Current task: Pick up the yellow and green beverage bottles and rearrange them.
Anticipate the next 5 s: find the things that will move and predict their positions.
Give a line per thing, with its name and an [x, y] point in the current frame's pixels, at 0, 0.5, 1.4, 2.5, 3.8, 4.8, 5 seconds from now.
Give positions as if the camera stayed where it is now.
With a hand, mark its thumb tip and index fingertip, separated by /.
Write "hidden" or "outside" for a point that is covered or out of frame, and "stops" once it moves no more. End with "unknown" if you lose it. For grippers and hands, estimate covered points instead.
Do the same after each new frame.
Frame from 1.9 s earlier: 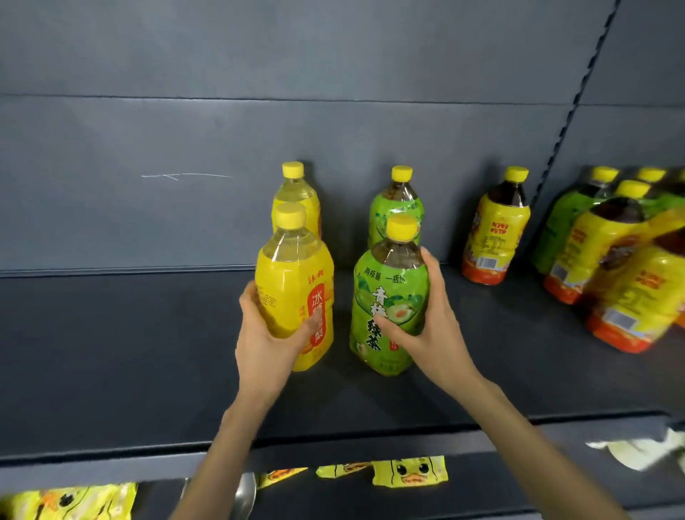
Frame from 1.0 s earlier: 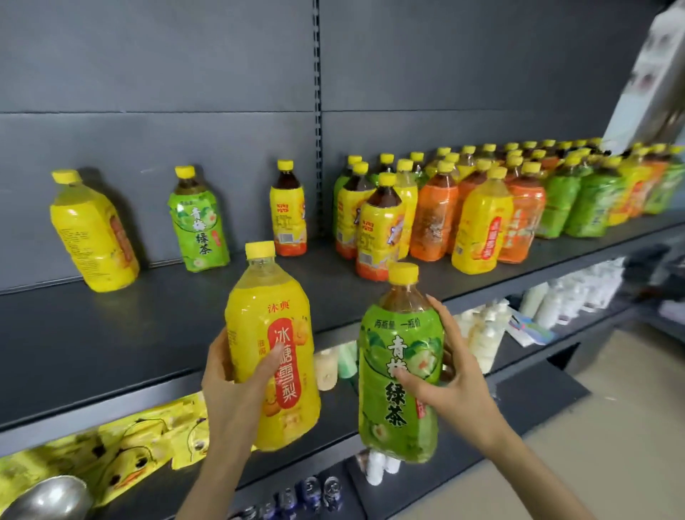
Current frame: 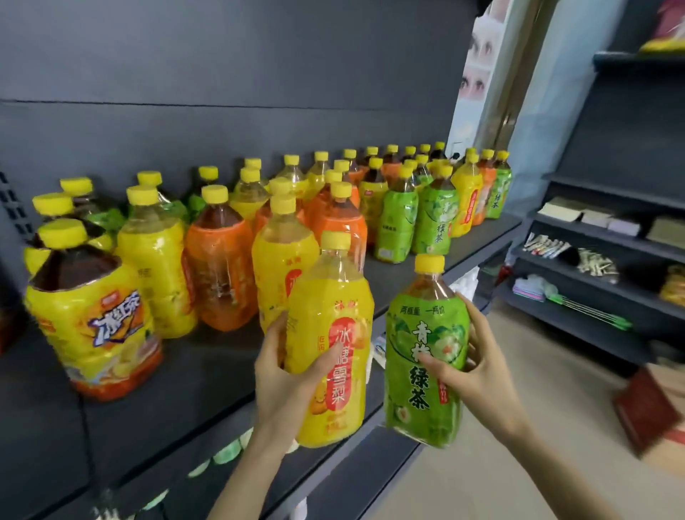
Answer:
yellow pear drink bottle: [329, 343] [422, 288] [420, 227] [410, 226] stops
green plum tea bottle: [426, 354] [488, 295] [499, 204] [462, 205] stops
left hand: [341, 353]/[302, 303] [445, 292]/[402, 262] [444, 223]/[401, 213] [430, 271]/[409, 261] outside unknown
right hand: [412, 362]/[445, 296] [481, 301]/[497, 259] [495, 203]/[506, 180] [477, 252]/[470, 235] [405, 467]/[372, 437] outside outside

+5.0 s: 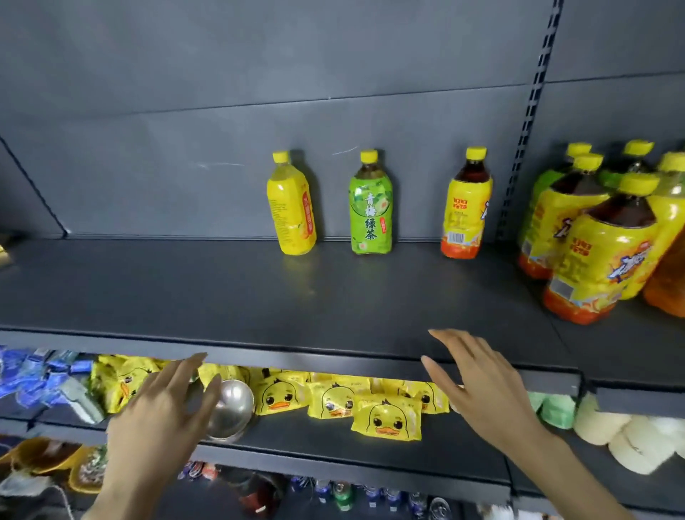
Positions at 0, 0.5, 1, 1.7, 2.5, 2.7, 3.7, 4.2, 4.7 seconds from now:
yellow pear drink bottle: [291, 206] [291, 206] [291, 200] [281, 231] [268, 279] [262, 292] [677, 454] outside outside
green plum tea bottle: [370, 206] [370, 206] [370, 204] [347, 235] [343, 290] [354, 315] outside outside outside
left hand: [217, 382]/[206, 362] [235, 271]/[226, 250] [314, 214]/[277, 178] [295, 248]/[249, 197] [267, 307]/[251, 264] [256, 324]/[244, 274] outside/[631, 391] outside outside
right hand: [425, 358]/[429, 335] [343, 282]/[363, 257] [344, 212]/[380, 172] [323, 252]/[363, 199] [311, 310]/[357, 278] [314, 338]/[373, 300] outside outside outside

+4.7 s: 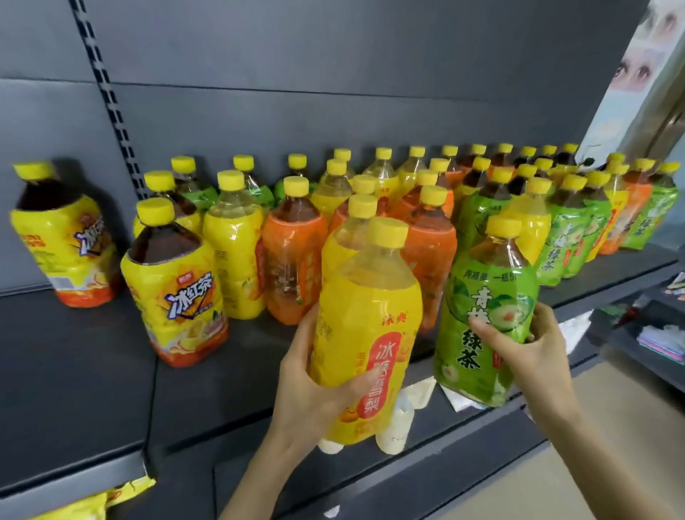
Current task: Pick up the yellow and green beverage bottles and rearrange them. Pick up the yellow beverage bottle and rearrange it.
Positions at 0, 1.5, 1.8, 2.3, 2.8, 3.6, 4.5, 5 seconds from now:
yellow pear drink bottle: [366, 335] [434, 262] [430, 262] [430, 269] stops
green plum tea bottle: [485, 316] [469, 234] stops
iced black tea bottle with yellow label: [66, 238] [66, 238] [66, 238] [66, 238] [66, 238] [66, 238] [63, 239] [9, 301]
left hand: [382, 379]/[336, 299] [464, 278]/[408, 255] [460, 275]/[401, 257] [439, 338]/[422, 324] outside outside [93, 234]/[17, 211] [14, 313]/outside
right hand: [464, 326]/[499, 298] [444, 265]/[475, 221] [442, 257]/[469, 215] [463, 327]/[449, 296] [471, 387]/[436, 372] [172, 333]/[196, 276] [118, 287]/[135, 236] [123, 282]/[128, 229]

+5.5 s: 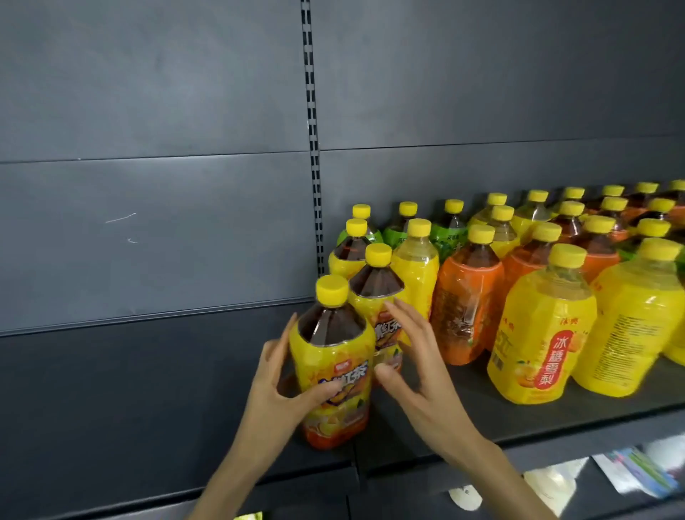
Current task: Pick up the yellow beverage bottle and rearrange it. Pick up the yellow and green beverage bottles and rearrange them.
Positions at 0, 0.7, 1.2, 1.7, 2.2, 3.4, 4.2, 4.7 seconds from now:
green plum tea bottle: [659, 286] [659, 286] [659, 286] [659, 286] [659, 286] [657, 301] outside [672, 450]
iced black tea bottle with yellow label: [333, 365] [464, 337] [457, 338] stops
left hand: [341, 390]/[303, 314] [459, 354]/[426, 309] [415, 440]/[405, 413] outside [669, 361]/[631, 321] outside/[633, 246] outside outside/[675, 392]
right hand: [374, 360]/[381, 301] [474, 335]/[493, 285] [519, 401]/[507, 364] outside outside outside outside outside

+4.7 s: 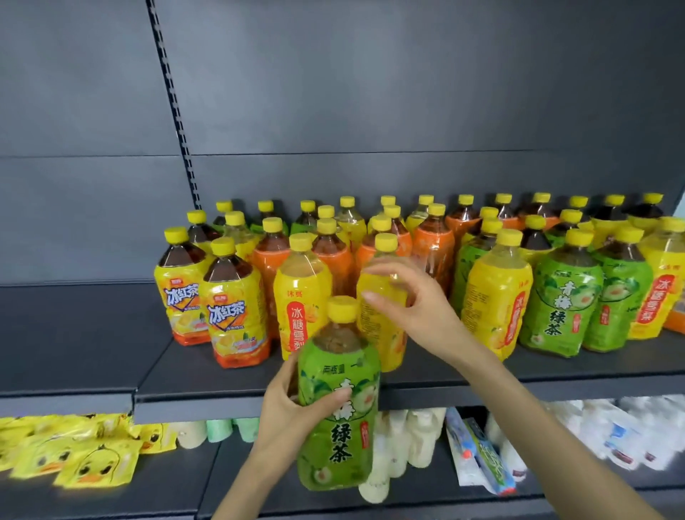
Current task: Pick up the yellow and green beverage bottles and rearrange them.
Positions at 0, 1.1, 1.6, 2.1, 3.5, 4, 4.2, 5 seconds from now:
yellow pear drink bottle: [383, 303] [432, 291] [424, 300] stops
green plum tea bottle: [338, 399] [288, 340] [340, 335] [369, 331] [168, 349] [116, 280] [120, 253] [204, 140]
green plum tea bottle: [563, 297] [563, 297] [563, 297] [565, 291] [321, 312] [305, 307] stops
left hand: [352, 402]/[326, 348] [292, 342]/[277, 293] [345, 342]/[331, 298] [377, 339]/[357, 296] [169, 349]/[170, 305] [137, 277]/[126, 249] [131, 250]/[138, 222] [176, 137]/[191, 131]
right hand: [364, 293]/[361, 270] [412, 292]/[429, 246] [453, 309]/[462, 283] [532, 294]/[590, 271] [286, 320]/[336, 266] [258, 300]/[293, 259] [146, 209]/[169, 157] [213, 73]/[197, 49]

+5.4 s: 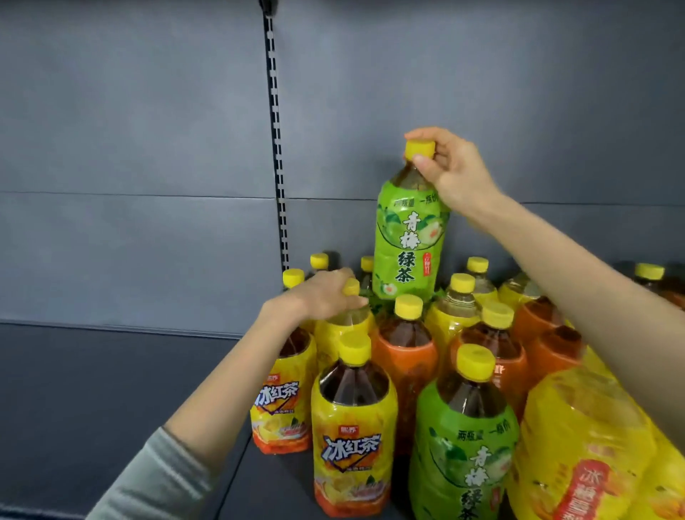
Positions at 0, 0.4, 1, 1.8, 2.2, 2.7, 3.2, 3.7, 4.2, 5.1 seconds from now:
green plum tea bottle: [410, 228] [381, 289] [369, 308] [362, 311] stops
green plum tea bottle: [463, 445] [463, 445] [463, 445] [463, 445] [463, 445] [463, 445] [463, 445] [461, 444] [481, 400] [476, 195]
yellow pear drink bottle: [345, 327] [332, 341] [332, 351] stops
yellow pear drink bottle: [454, 313] [454, 313] [454, 313] [454, 313] [458, 314] [492, 314] stops
left hand: [365, 297]/[349, 291] [354, 311]/[349, 304] [351, 323]/[362, 316] [360, 276]/[364, 269] [364, 283]/[363, 267] [363, 282]/[363, 267] [375, 279]/[367, 284] [364, 318]/[371, 303] [366, 319]/[372, 304] [372, 319]/[369, 307]
right hand: [412, 162]/[403, 139] [378, 249]/[365, 235] [359, 285]/[349, 270] [396, 261]/[388, 252] [455, 302]/[448, 288] [499, 303]/[484, 289] [457, 327]/[441, 318] [463, 375]/[444, 351] [490, 327]/[472, 302] [483, 108]/[480, 96]

